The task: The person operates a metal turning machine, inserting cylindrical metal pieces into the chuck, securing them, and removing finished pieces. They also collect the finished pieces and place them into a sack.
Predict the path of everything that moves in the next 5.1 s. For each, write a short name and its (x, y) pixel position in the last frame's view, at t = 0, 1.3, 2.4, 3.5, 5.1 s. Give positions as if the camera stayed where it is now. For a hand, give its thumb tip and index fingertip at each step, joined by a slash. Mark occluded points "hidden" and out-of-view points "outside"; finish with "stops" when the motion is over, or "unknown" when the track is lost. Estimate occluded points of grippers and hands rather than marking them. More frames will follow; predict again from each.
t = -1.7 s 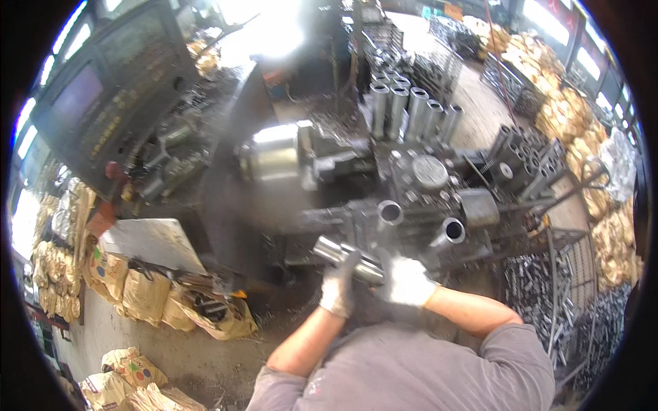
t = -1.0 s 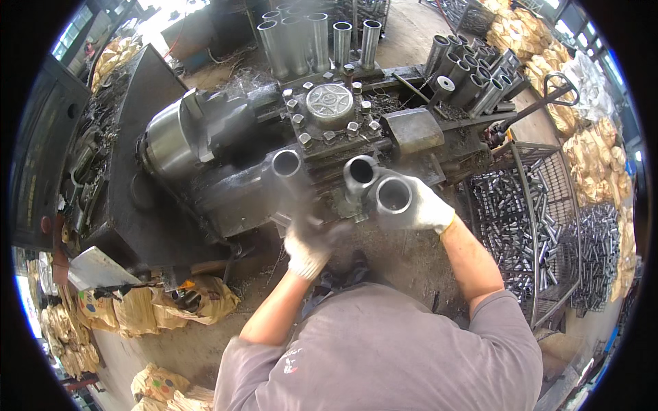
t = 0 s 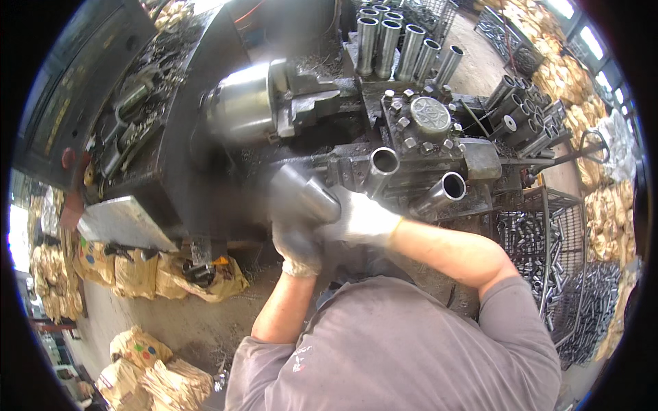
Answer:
steel tube: (306, 193) (328, 95) (348, 94) hidden hidden
steel tube: (439, 195) (439, 195) (439, 199) outside outside
left hand: (264, 203)/(290, 177) (204, 273)/(214, 279) (352, 311)/(339, 306) (467, 387)/(463, 382) outside
right hand: (320, 233)/(330, 208) (350, 103)/(344, 81) (449, 213)/(446, 184) outside outside

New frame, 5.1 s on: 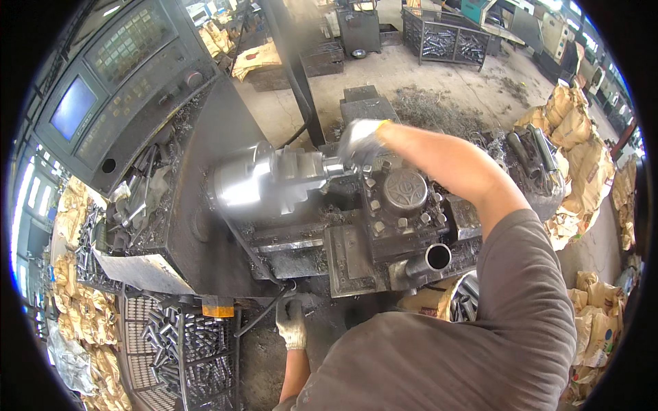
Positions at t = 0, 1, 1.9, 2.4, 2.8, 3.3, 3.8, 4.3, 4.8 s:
steel tube: (427, 263) (427, 263) (427, 263) (427, 263) (427, 263) (431, 259) (352, 264) (309, 158) (334, 164)
steel tube: (331, 166) (337, 168) (436, 134) (347, 272) (452, 326) hidden hidden hidden hidden
left hand: (294, 301)/(292, 298) (269, 161)/(259, 131) (264, 173)/(251, 143) (350, 269)/(347, 258) (313, 268)/(338, 274) (338, 278)/(363, 288) (284, 255)/(304, 254) (270, 244)/(275, 221) (232, 323)/(240, 319)
right hand: (343, 162)/(344, 160) (346, 179)/(344, 169) (411, 137)/(434, 86) (359, 309)/(370, 285) (456, 357)/(457, 349) (416, 269)/(435, 247) (353, 270)/(360, 258) (345, 170)/(333, 132) (350, 184)/(342, 165)

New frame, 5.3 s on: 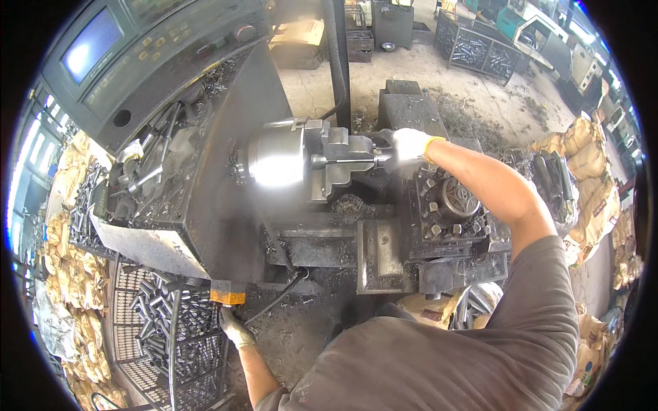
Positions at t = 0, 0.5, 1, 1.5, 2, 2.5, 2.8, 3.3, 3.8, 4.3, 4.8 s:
left hand: (222, 305)/(229, 302) (214, 185)/(197, 164) (289, 152)/(280, 137) outside outside outside outside unknown
right hand: (385, 168)/(384, 145) (417, 292)/(415, 271) (404, 316)/(401, 301) (319, 389)/(309, 382) outside outside outside unknown

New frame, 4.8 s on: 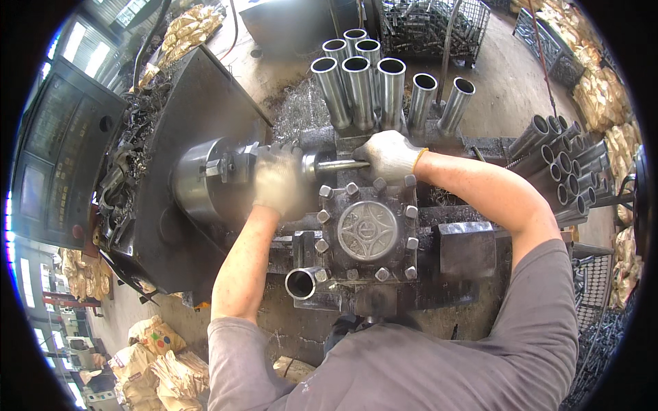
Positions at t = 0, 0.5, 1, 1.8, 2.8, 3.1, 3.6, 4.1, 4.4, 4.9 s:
steel plug gauge with handle: (335, 165) (333, 168) (330, 168) (307, 127) (335, 165) (334, 164) (429, 143) (519, 194) hidden hidden
left hand: (297, 177)/(299, 156) (296, 177)/(296, 156) (295, 176)/(297, 156) (328, 135)/(317, 129) (299, 179)/(299, 158) (298, 177)/(298, 156) (295, 173)/(297, 154) (297, 176)/(298, 147) (219, 186)/(204, 162) (254, 240)/(229, 201)
right hand: (367, 174)/(366, 165) (365, 174)/(360, 166) (362, 175)/(358, 164) (321, 115)/(309, 98) (364, 176)/(365, 168) (361, 174)/(363, 166) (447, 159)/(451, 152) (496, 195)/(498, 189) (509, 204)/(513, 192) (321, 182)/(325, 174)

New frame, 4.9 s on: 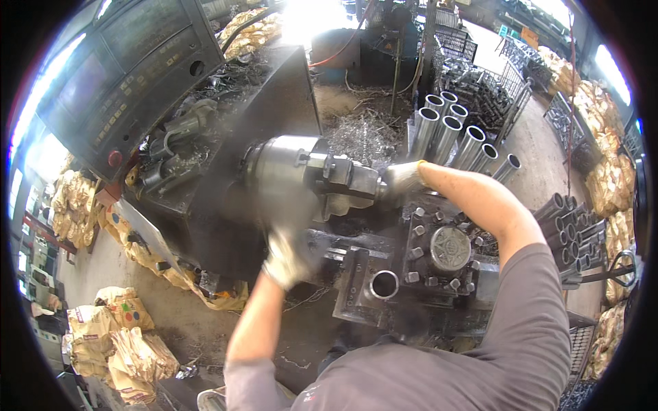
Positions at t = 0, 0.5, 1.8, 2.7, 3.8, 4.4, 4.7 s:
steel tube: (372, 186) (371, 183) (352, 315) (431, 323) stops
steel tube: (382, 287) (324, 195) (334, 324) (313, 274) (381, 189) (372, 182) (382, 186)
left hand: (322, 241)/(316, 197) (345, 209)/(330, 200) (324, 297)/(342, 296) (285, 247)/(312, 244) (284, 285)/(289, 282) (205, 296)/(213, 304) (201, 295)/(205, 295)
right hand: (385, 208)/(387, 202) (383, 205)/(375, 181) (349, 348)/(353, 334) (351, 306)/(358, 298) (397, 211)/(396, 192) (377, 206)/(379, 191) (409, 190)/(412, 162)

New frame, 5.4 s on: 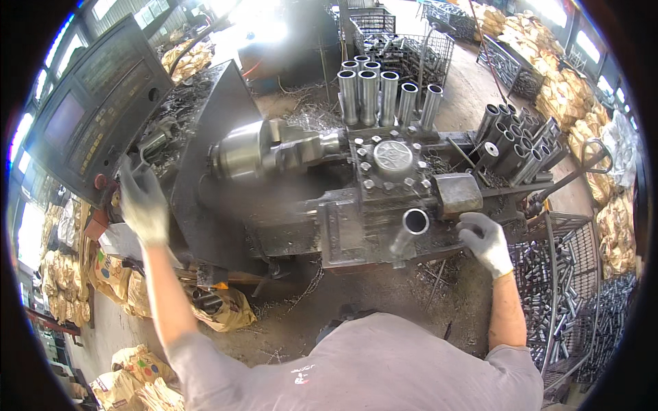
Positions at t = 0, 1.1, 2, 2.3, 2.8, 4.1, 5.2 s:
steel tube: (409, 232) outside outside stops
left hand: (147, 169)/(126, 157) outside outside unknown
right hand: (464, 234)/(463, 218) outside outside outside unknown

